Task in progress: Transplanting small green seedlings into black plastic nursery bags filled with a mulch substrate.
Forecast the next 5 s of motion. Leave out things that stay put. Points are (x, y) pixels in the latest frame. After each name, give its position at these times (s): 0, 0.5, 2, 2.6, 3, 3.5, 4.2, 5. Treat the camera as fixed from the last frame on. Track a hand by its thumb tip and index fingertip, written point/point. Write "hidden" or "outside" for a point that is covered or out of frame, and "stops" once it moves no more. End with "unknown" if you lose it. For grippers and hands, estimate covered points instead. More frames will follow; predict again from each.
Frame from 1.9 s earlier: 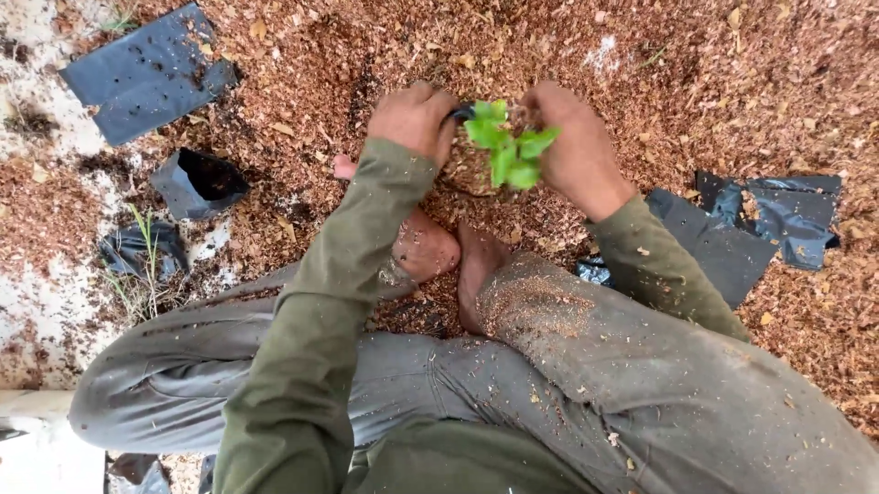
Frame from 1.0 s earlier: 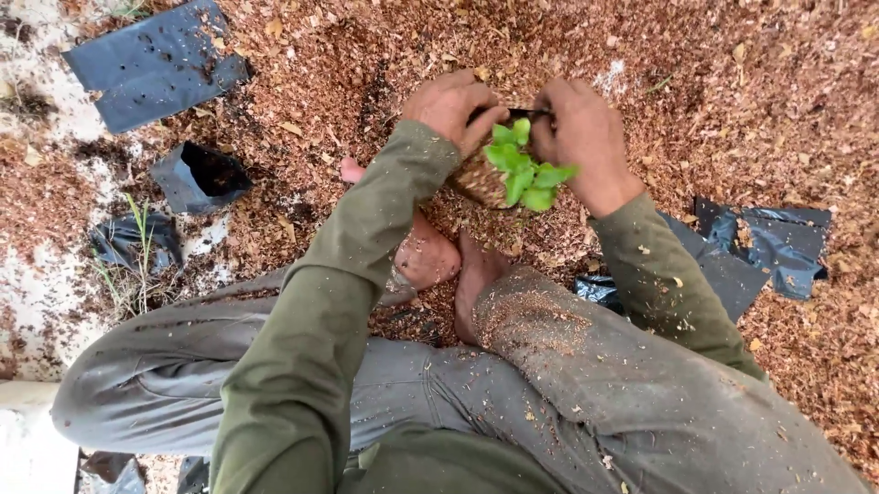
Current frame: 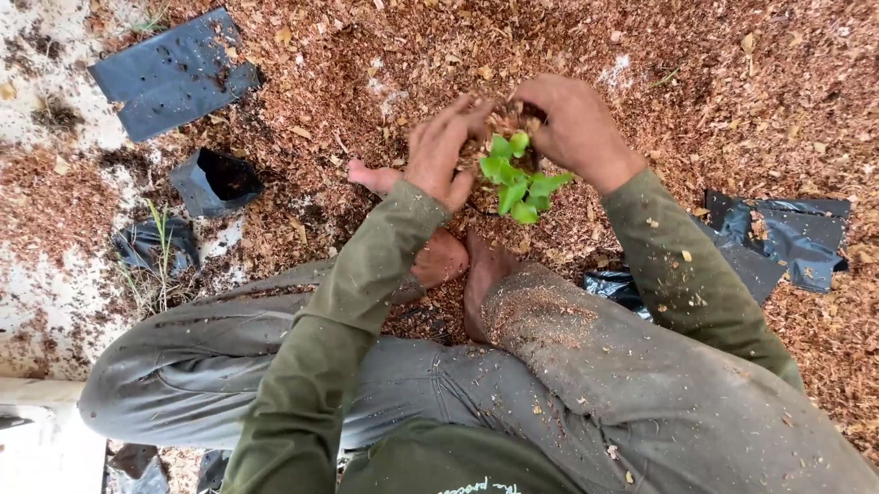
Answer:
left hand: (458, 160)/(490, 114) (472, 144)/(462, 102) (443, 175)/(403, 162) (456, 164)/(450, 166) (454, 154)/(442, 133) (476, 135)/(467, 108) (478, 159)/(458, 114) (493, 165)/(479, 136)
right hand: (527, 106)/(519, 111) (514, 122)/(509, 102) (513, 196)/(532, 124) (513, 156)/(528, 111) (535, 143)/(533, 125) (487, 106)/(495, 107) (534, 166)/(529, 143) (540, 173)/(545, 126)

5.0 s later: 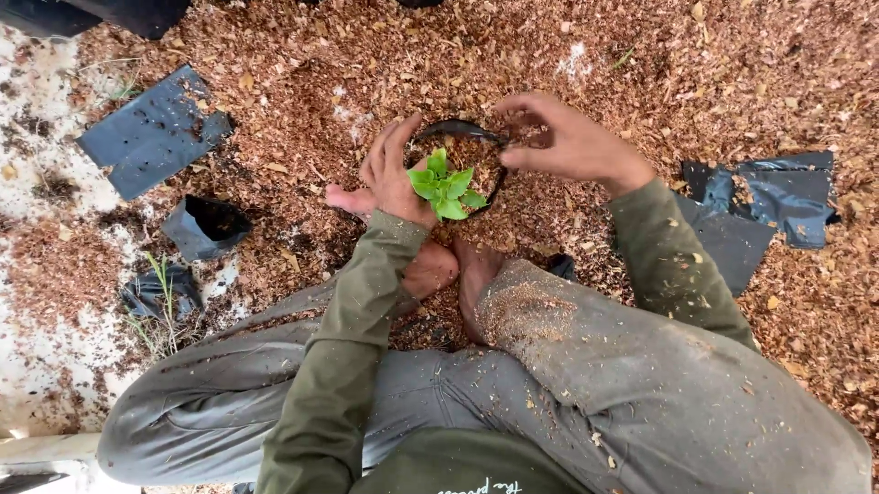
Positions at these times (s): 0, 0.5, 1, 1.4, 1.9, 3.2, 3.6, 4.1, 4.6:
black nursery bag with green seedling: (456, 169) (460, 163) (455, 167) (460, 155) (449, 163) (449, 163) (438, 171) (440, 177) (453, 156)
left hand: (458, 165)/(441, 139) (474, 191)/(461, 173) (436, 175)/(440, 162) (436, 169)/(412, 149) (395, 155)/(387, 149) (406, 169)/(406, 170) (418, 188)/(401, 164) (408, 189)/(401, 163) (433, 124)/(443, 116)
right hand: (501, 166)/(501, 120) (550, 172)/(555, 142) (494, 128)/(486, 108) (505, 123)/(500, 110) (492, 146)/(499, 93) (451, 211)/(432, 203) (483, 207)/(452, 193) (518, 187)/(485, 179) (490, 146)/(454, 143)

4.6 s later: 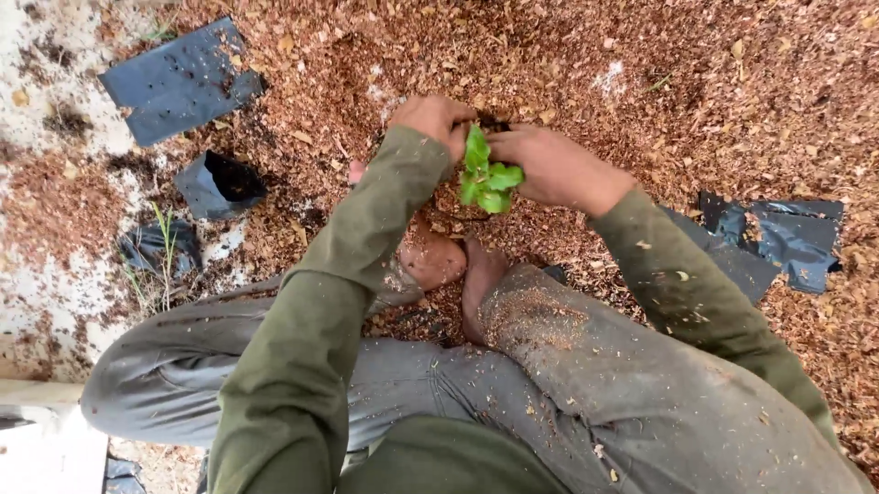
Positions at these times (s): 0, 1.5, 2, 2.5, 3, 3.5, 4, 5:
black nursery bag with green seedling: (481, 167) (484, 181) (484, 181) (484, 181) (484, 181) (484, 181) (486, 186) (479, 164)
left hand: (464, 133)/(474, 126) (379, 70)/(415, 56) (455, 91)/(419, 55) (449, 205)/(426, 177) (361, 154)/(418, 104) (471, 128)/(481, 110) (472, 140)/(470, 123) (459, 206)/(428, 179)
right hand: (520, 164)/(484, 155) (580, 118)/(545, 129) (512, 83)/(502, 72) (538, 177)/(528, 139) (538, 159)/(529, 140) (503, 147)/(508, 120) (508, 166)/(513, 146) (512, 203)/(526, 175)

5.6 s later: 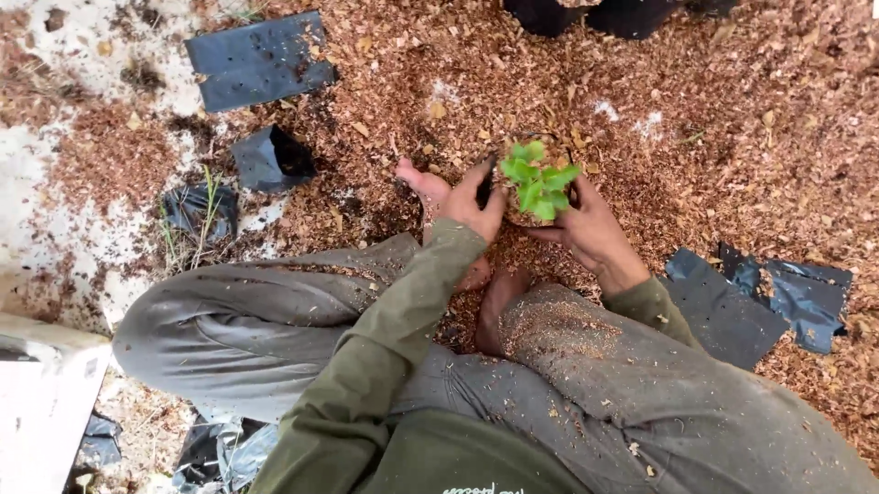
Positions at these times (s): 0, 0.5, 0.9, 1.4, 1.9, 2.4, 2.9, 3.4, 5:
black nursery bag with green seedling: (533, 181) (525, 183) (528, 185) (516, 203) (276, 109) outside outside outside hidden
left hand: (496, 183)/(486, 161) (502, 186)/(487, 168) (501, 191)/(470, 155) (24, 333)/outside (156, 329)/(123, 323) (170, 367)/(124, 359) (138, 370)/(87, 357) (140, 376)/(85, 366) (131, 137)/(108, 101)
right hand: (544, 199)/(557, 161) (555, 198)/(552, 164) (555, 197)/(558, 170) (564, 209)/(557, 200) (313, 87)/(309, 82) outside outside outside (781, 324)/(795, 295)

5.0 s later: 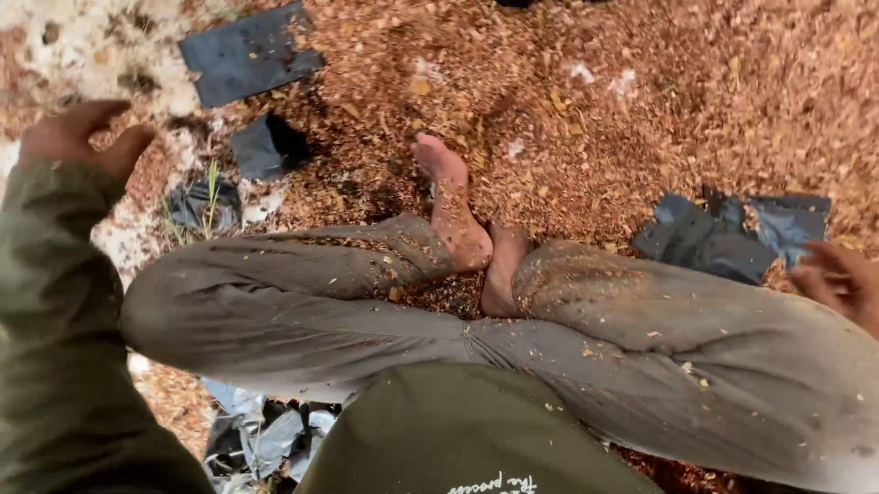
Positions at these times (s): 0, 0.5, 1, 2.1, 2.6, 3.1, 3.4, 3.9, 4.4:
flat soil-specked black plastic bag: (250, 54) (274, 75) (280, 83) (301, 60) stops
black plastic nursery bag: (703, 243) (703, 243) (698, 254) (548, 187) (627, 169) (862, 186) (657, 191) (550, 138) (550, 159)
spare black plastic nursery bag: hidden hidden hidden hidden hidden hidden (729, 178) (754, 224) (754, 243)
left hand: (149, 140)/(122, 106) (259, 80)/(263, 71) (276, 114)/(270, 105) (559, 183)/(549, 186) (516, 178)/(521, 190) (714, 303)/(717, 254) (624, 168)/(635, 159) (510, 143)/(506, 135) (552, 180)/(558, 143)
right hand: (800, 276)/(811, 246) (840, 337)/(854, 315) (710, 255)/(725, 250) (575, 197)/(574, 177) (686, 165)/(672, 183) (872, 187)/outside (727, 181)/(722, 175) (803, 206)/(822, 208) (603, 173)/(584, 165)

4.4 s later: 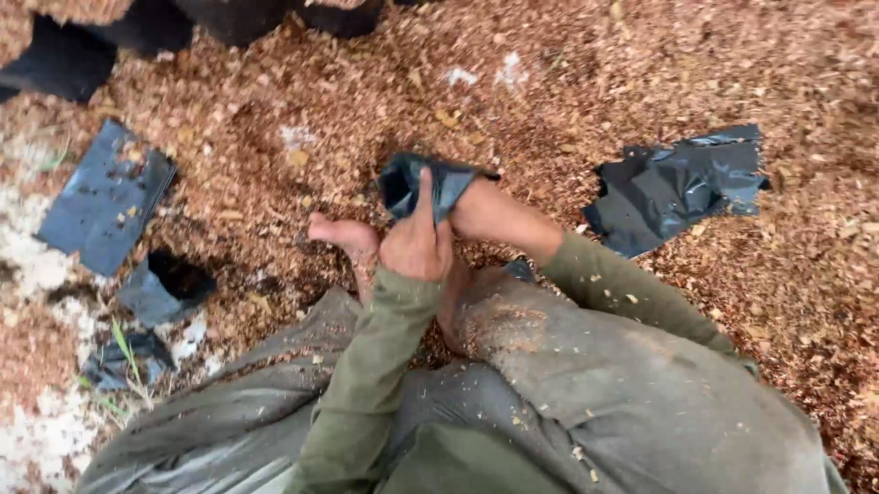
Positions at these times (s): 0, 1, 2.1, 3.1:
black plastic nursery bag: (429, 188) (462, 204) (361, 214) (337, 206)
left hand: (438, 211)/(426, 173) (385, 192)/(388, 194) (353, 208)/(268, 172) (318, 204)/(312, 183)
right hand: (481, 189)/(460, 187) (462, 219)/(439, 214) (393, 164)/(379, 153) (478, 190)/(452, 132)

